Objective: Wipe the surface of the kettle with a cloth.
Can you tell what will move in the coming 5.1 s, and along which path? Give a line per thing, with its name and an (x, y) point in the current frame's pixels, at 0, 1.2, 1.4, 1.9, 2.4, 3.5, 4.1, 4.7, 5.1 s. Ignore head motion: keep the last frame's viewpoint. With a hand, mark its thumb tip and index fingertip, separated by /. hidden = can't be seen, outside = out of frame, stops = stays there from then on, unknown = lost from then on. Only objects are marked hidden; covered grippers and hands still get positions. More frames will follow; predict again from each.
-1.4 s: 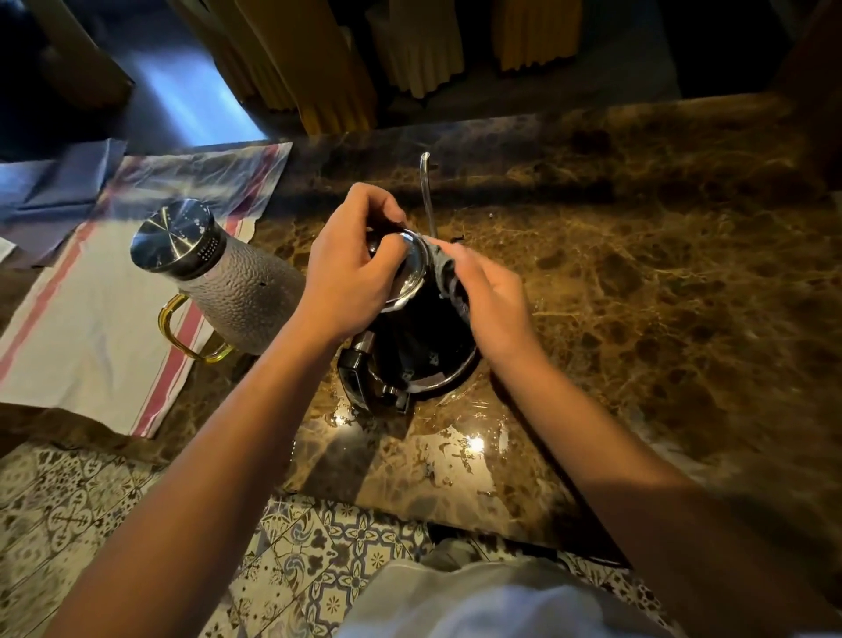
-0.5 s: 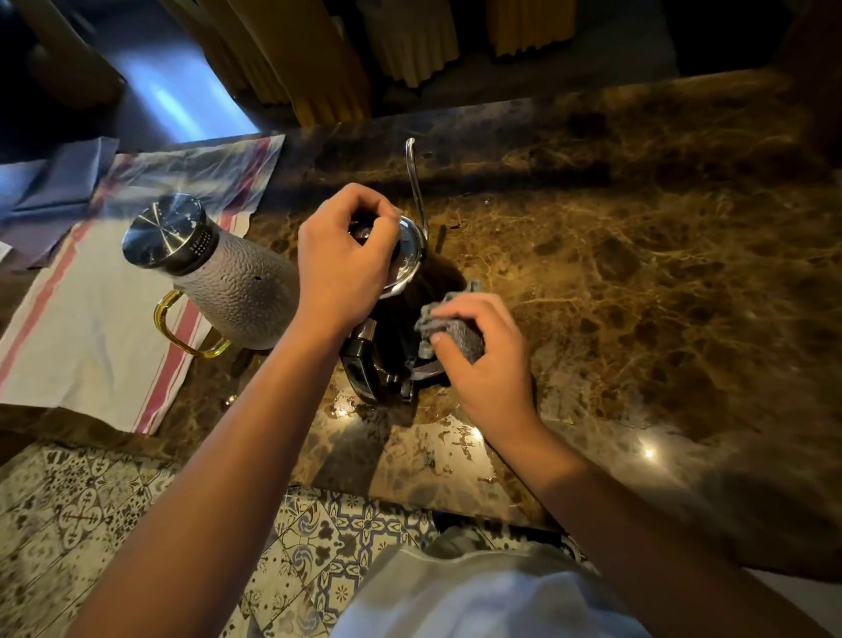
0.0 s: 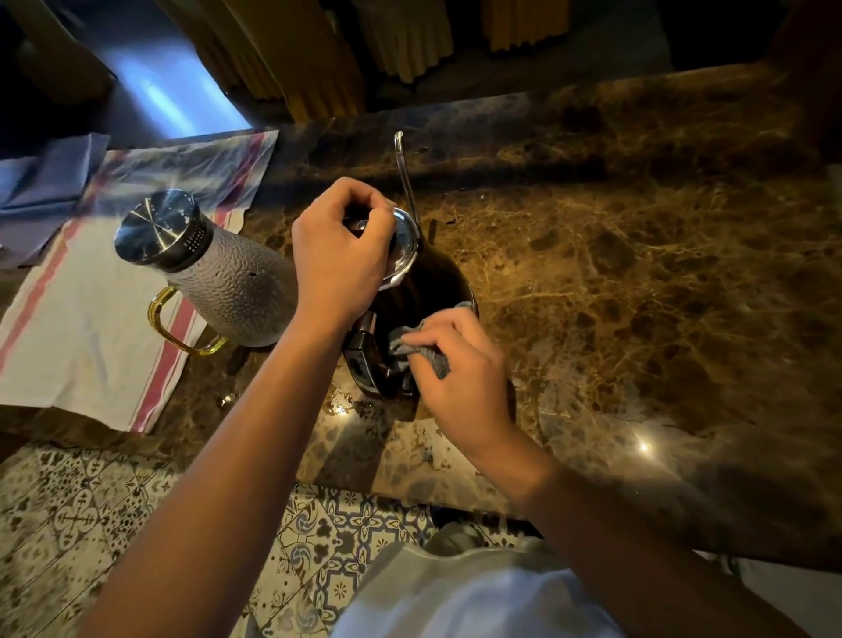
black gooseneck kettle: (408, 299) (406, 295) (409, 296) (410, 297) (414, 304) (412, 304) (416, 307) (411, 309) (403, 323)
small gray cloth: (424, 347) (480, 337) (446, 360) (478, 354) (474, 270) (486, 341) (473, 372) (422, 354) (424, 334)
left hand: (379, 201)/(386, 204) (381, 194)/(385, 199) (380, 193)/(384, 199) (387, 196)/(391, 203) (392, 211)/(401, 213) (393, 213)/(402, 212) (382, 204)/(392, 208) (371, 216)/(379, 214) (385, 230)/(394, 225)
right hand: (421, 347)/(414, 340) (479, 328)/(482, 330) (441, 360)/(442, 361) (474, 338)/(470, 330) (477, 279)/(462, 257) (472, 340)/(475, 329) (449, 374)/(452, 369) (421, 347)/(414, 336) (422, 322)/(429, 309)

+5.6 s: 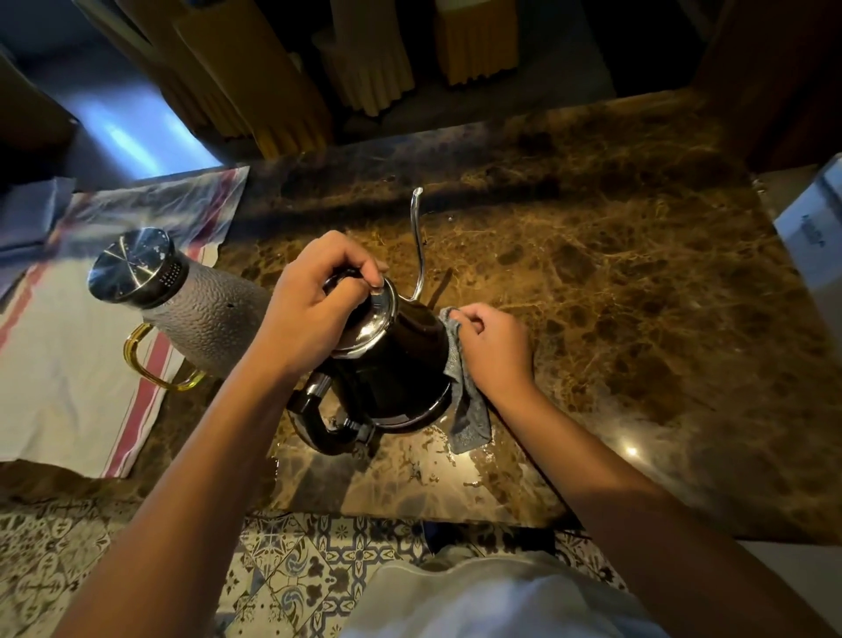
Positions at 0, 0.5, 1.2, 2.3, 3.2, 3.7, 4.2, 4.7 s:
black gooseneck kettle: (384, 359) (382, 355) (395, 349) (405, 369) (402, 360) stops
small gray cloth: (464, 388) (396, 339) (422, 423) (481, 365) (487, 331) (473, 302) (471, 343) (480, 387)
left hand: (362, 284)/(376, 279) (362, 256)/(370, 262) (360, 251)/(371, 257) (389, 299)/(390, 272) (381, 289)/(397, 269) (393, 286)/(399, 264) stops
right hand: (455, 310)/(452, 325) (407, 350)/(401, 331) (418, 434)/(409, 418) (476, 357)/(467, 346) (504, 312)/(485, 307) (468, 282)/(494, 266) (460, 326)/(458, 332) (469, 397)/(476, 389)

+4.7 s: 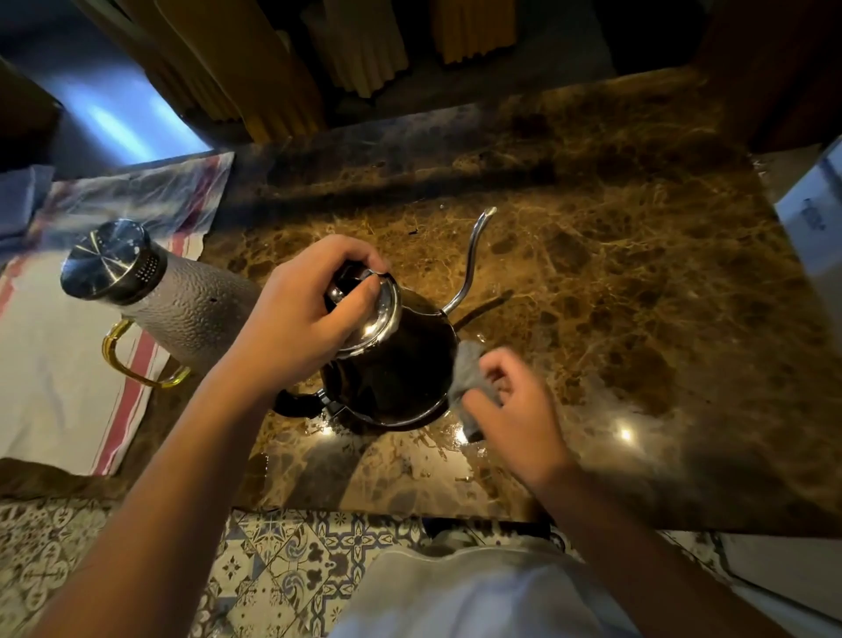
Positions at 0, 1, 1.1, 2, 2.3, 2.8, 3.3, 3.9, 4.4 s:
black gooseneck kettle: (385, 355) (387, 355) (386, 357) (386, 355) (387, 358) (384, 356) (377, 334) (363, 289) (347, 288)
small gray cloth: (471, 383) (469, 373) (471, 367) (435, 419) (505, 356) (465, 260) (472, 301) (439, 362) (347, 384)
left hand: (373, 280)/(383, 261) (375, 281)/(383, 260) (374, 281)/(382, 260) (373, 282)/(384, 260) (373, 280)/(385, 261) (409, 303)/(383, 253) (350, 250)/(378, 235) (369, 203)/(399, 182) (372, 215)/(383, 189)
right hand: (460, 394)/(467, 385) (464, 407)/(472, 361) (467, 399)/(468, 359) (433, 436)/(435, 421) (502, 359)/(509, 360) (478, 260)/(460, 244) (477, 290)/(473, 305) (440, 356)/(435, 364) (341, 392)/(338, 371)

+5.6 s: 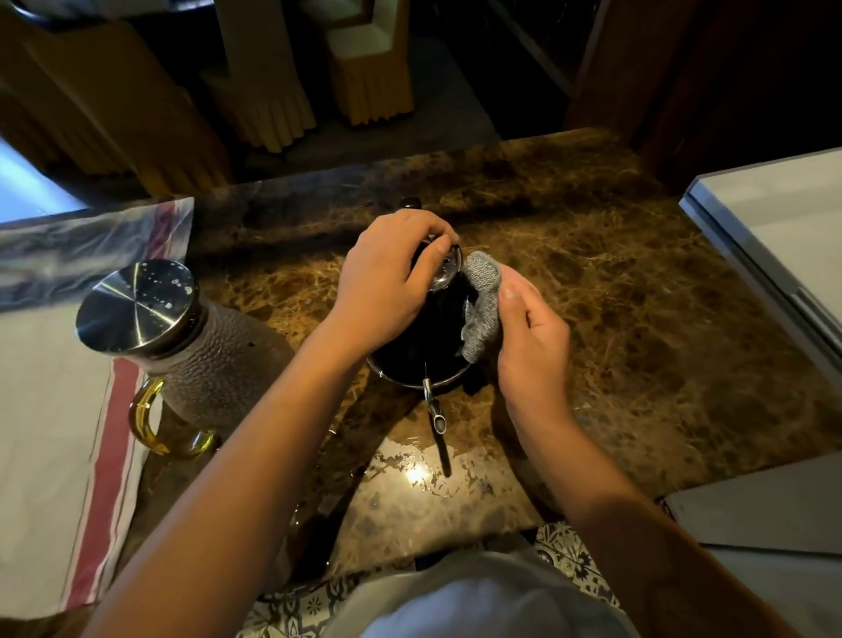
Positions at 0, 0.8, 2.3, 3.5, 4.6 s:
small gray cloth: (480, 305) (472, 357) (476, 371) (466, 391) (506, 291)
right hand: (505, 289)/(487, 265) (456, 365)/(459, 362) (476, 361)/(481, 349) (468, 382)/(479, 352) (512, 288)/(525, 272)

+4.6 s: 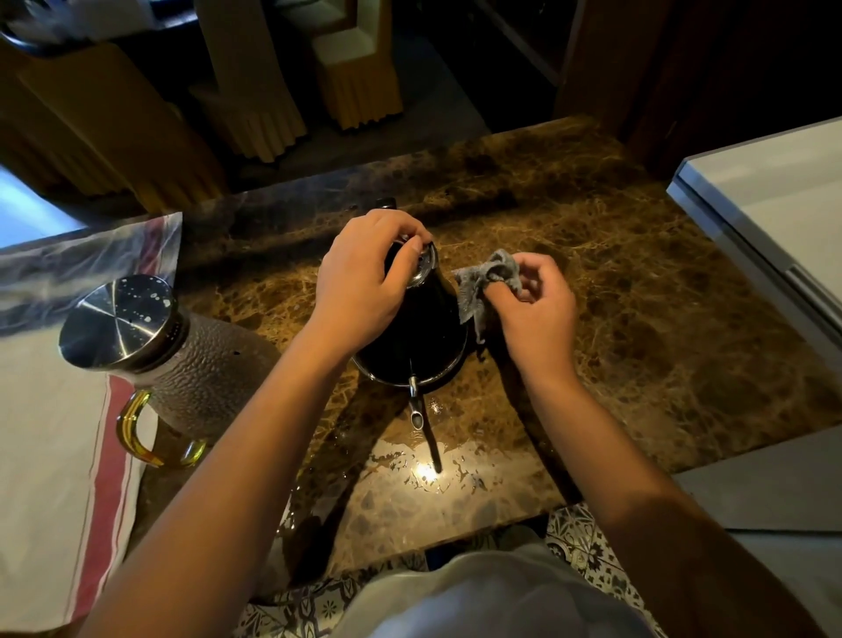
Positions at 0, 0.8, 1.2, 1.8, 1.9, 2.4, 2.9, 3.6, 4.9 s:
black gooseneck kettle: (407, 313) (405, 311) (402, 311) (405, 311) (404, 312) (407, 311) (405, 311) (418, 339) (423, 345)
small gray cloth: (484, 285) (452, 377) (440, 344) (478, 356) (480, 337) (456, 377) (450, 386) (495, 339) (478, 332)
left hand: (416, 236)/(424, 231) (415, 238)/(424, 232) (414, 236)/(423, 232) (415, 236)/(424, 229) (416, 237)/(425, 230) (415, 236)/(423, 230) (415, 237)/(423, 231) (439, 248)/(452, 263) (438, 267)/(442, 252)
right hand: (490, 282)/(502, 265) (439, 403)/(442, 382) (448, 351)/(458, 326) (486, 341)/(497, 342) (489, 333)/(502, 328) (454, 382)/(456, 369) (447, 389)/(447, 377) (488, 343)/(486, 327) (467, 356)/(456, 376)

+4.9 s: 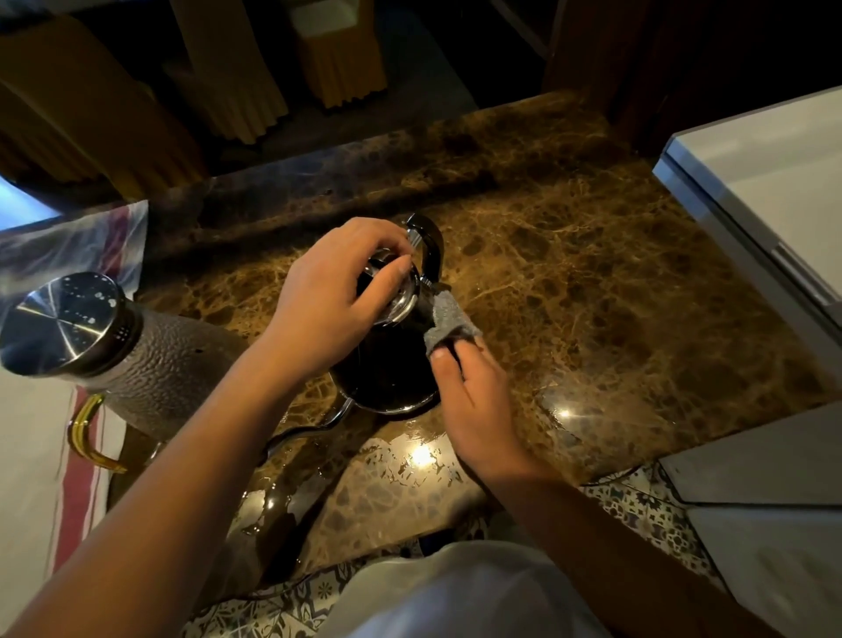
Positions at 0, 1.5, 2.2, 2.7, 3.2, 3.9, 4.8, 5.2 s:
small gray cloth: (450, 324) (435, 290) (472, 333) (451, 288) (470, 351) (448, 381) (506, 287) (396, 205)
left hand: (403, 258)/(408, 241) (395, 262)/(402, 242) (393, 263)/(403, 243) (393, 263)/(403, 243) (394, 260)/(404, 245) (390, 254)/(395, 240) (390, 250)/(391, 241) (427, 316)/(393, 241)
right hand: (438, 350)/(429, 369) (434, 287)/(424, 285) (464, 325)/(463, 318) (452, 298)/(449, 275) (465, 341)/(467, 344) (441, 377)/(449, 380) (518, 275)/(504, 263) (395, 193)/(384, 204)

